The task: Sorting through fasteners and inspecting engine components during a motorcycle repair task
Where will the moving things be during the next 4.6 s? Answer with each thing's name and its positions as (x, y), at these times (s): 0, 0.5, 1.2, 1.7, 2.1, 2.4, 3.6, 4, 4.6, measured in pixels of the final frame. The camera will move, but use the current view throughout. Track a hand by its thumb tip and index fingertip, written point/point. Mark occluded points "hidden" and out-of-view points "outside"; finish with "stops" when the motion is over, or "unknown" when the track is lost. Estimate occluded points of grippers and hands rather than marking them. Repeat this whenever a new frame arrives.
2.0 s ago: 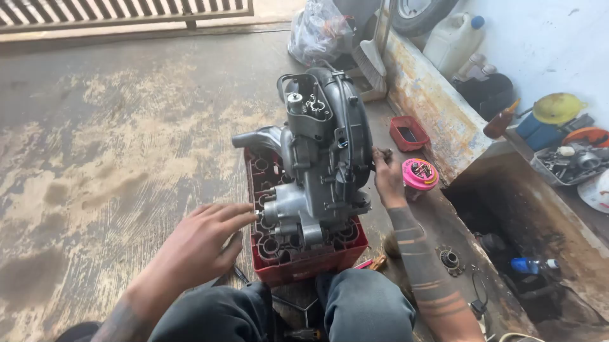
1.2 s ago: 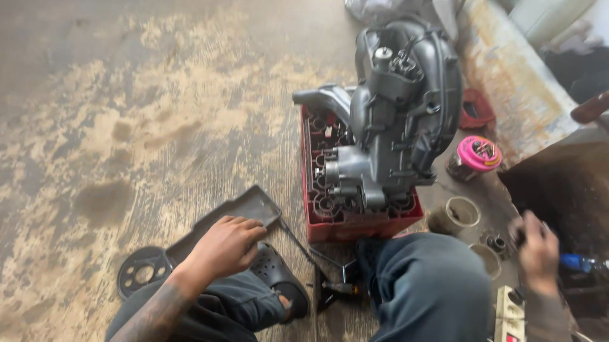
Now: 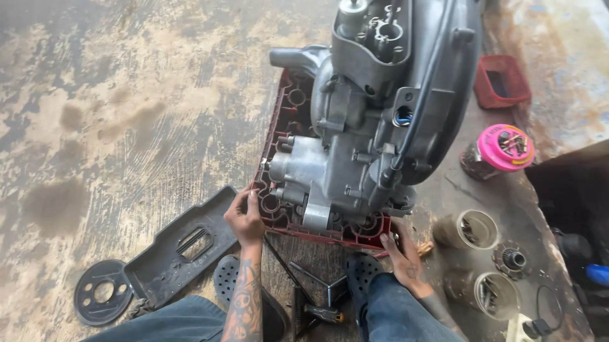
red plastic crate: (319, 190) (284, 171) (338, 170) (343, 167) (340, 188) (338, 195) (363, 169) stops
scooter engine: (376, 109) (344, 87) (335, 74) (346, 76) (339, 97) (338, 106) (429, 162) stops
small metal wrench: hidden hidden (428, 80) (422, 86) (439, 130) (445, 162) (409, 302) (470, 293) (470, 293)
left hand: (251, 194)/(255, 188) (232, 113)/(235, 121) (280, 182)/(256, 181) (290, 206)/(286, 197) (265, 210)/(255, 186) (251, 206)/(248, 180) unknown
right hand: (383, 236)/(382, 217) (321, 239)/(329, 196) (418, 79)/(418, 84) (415, 93)/(405, 95) (428, 133)/(424, 139) (433, 159)/(425, 154) (391, 303)/(395, 302) (466, 315)/(465, 314) (488, 294)/(493, 293)

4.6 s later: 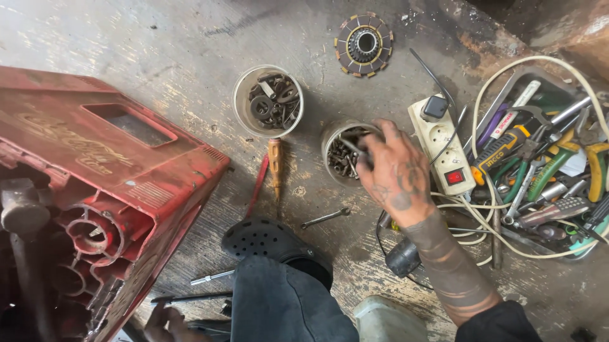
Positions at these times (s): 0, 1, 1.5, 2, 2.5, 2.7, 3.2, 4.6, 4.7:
clear plastic jar of bolts: (350, 152) (350, 157) (351, 171) (354, 162) (353, 157) stops
left hand: (172, 312)/(165, 307) (340, 178)/(331, 129) (338, 197)/(333, 148) (344, 192)/(333, 141) (343, 183)/(327, 134) (343, 190)/(328, 138) (342, 185)/(328, 135) (340, 179)/(327, 133) (340, 179)/(327, 134)
right hand: (358, 158)/(364, 146) (371, 160)/(360, 156) (380, 178)/(371, 175) (344, 183)/(361, 179) (369, 172)/(367, 163) (354, 178)/(347, 161) (355, 167)/(350, 148) (338, 156)/(339, 150) (357, 160)/(352, 151)

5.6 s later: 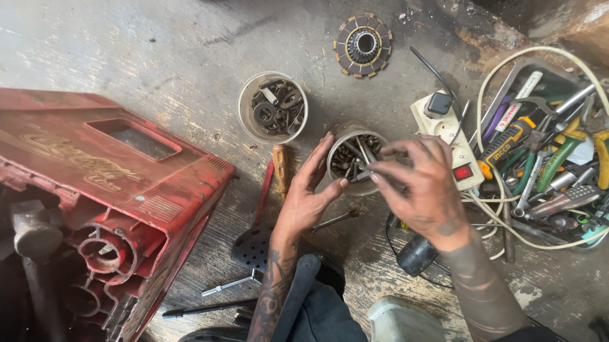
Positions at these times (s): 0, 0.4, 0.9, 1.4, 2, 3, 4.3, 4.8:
right hand: (374, 174)/(372, 168) (360, 160)/(365, 145) (369, 162)/(363, 163) (367, 154)/(358, 139) (377, 178)/(368, 163) (346, 171)/(334, 155) (368, 209)/(358, 189) (359, 189)/(352, 168)

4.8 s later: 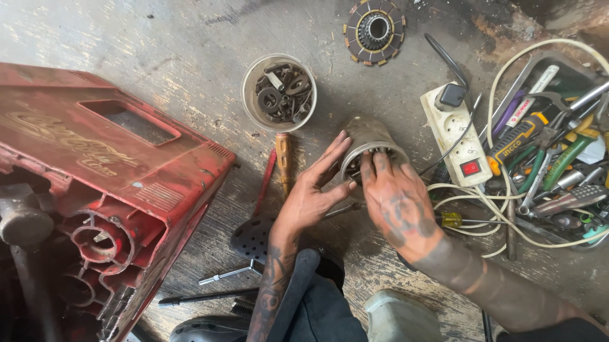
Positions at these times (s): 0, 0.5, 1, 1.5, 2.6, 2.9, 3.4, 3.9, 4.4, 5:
small screw: hidden hidden hidden hidden hidden hidden hidden (372, 169) (365, 210) hidden
left hand: (355, 186)/(348, 138) (360, 178)/(352, 130) (354, 178)/(350, 132) (352, 175)/(345, 130) (361, 186)/(346, 130) (360, 187)/(345, 131) (358, 185)/(343, 131) (341, 174)/(332, 138) (355, 221)/(357, 207) (376, 176)/(349, 125)
right hand: (368, 182)/(362, 160) (359, 164)/(354, 153) (356, 185)/(356, 182) (354, 170)/(364, 172) (358, 145)/(367, 148) (358, 147)/(365, 150) (357, 146)/(366, 150) (372, 170)/(362, 166) (375, 202)/(360, 195) (426, 153)/(434, 126)

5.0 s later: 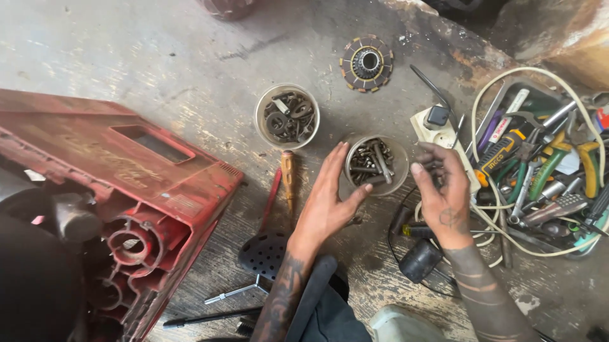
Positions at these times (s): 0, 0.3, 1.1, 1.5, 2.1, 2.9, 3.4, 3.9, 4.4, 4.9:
clear plastic jar of bolts: (375, 164) (369, 172) (374, 172) (375, 173) (374, 176) (368, 170) (371, 174) (367, 175) (357, 191) (353, 180)
left hand: (373, 186)/(348, 143) (352, 199)/(343, 148) (363, 200)/(347, 151) (368, 206)/(353, 153) (366, 211)/(352, 157) (366, 200)/(347, 151) (365, 203)/(349, 155) (349, 195)/(341, 152) (330, 223)/(335, 179) (315, 199)/(315, 184)
right hand: (416, 166)/(422, 142) (393, 180)/(393, 154) (400, 189)/(429, 153) (387, 198)/(397, 173) (396, 190)/(400, 165) (389, 174)/(381, 155) (391, 178)/(370, 168) (389, 173)/(393, 163) (376, 172)/(355, 177) (351, 188)/(388, 147)

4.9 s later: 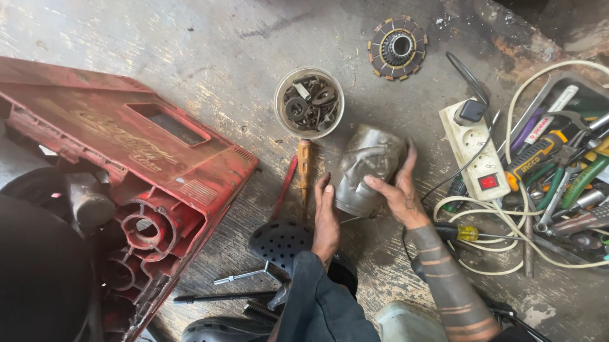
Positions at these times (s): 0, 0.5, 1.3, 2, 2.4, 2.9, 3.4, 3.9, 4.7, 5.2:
clear plastic jar of bolts: (369, 171) (366, 177) (362, 178) (367, 164) (391, 141) (396, 135) stops
bunch of loose bolts: hidden hidden (345, 222) (342, 210) stops
long steel bolt: hidden hidden hidden hidden hidden hidden (340, 218) (340, 218) (340, 218) (399, 176)
left hand: (328, 188)/(328, 173) (341, 203)/(330, 180) (332, 226)/(317, 199) (325, 223)/(318, 193) (328, 219)/(320, 191) (320, 215)/(318, 191) (317, 217)/(321, 195) (317, 212)/(317, 195) (318, 211)/(318, 195) (308, 216)/(309, 204)
right hand: (367, 179)/(409, 138) (351, 143)/(385, 131) (357, 137)/(373, 131) (373, 201)/(355, 163) (423, 123)/(401, 107) (396, 208)/(395, 201) (382, 192)/(385, 180) (353, 213)/(354, 206) (356, 219)/(356, 207) (407, 179)/(414, 176)

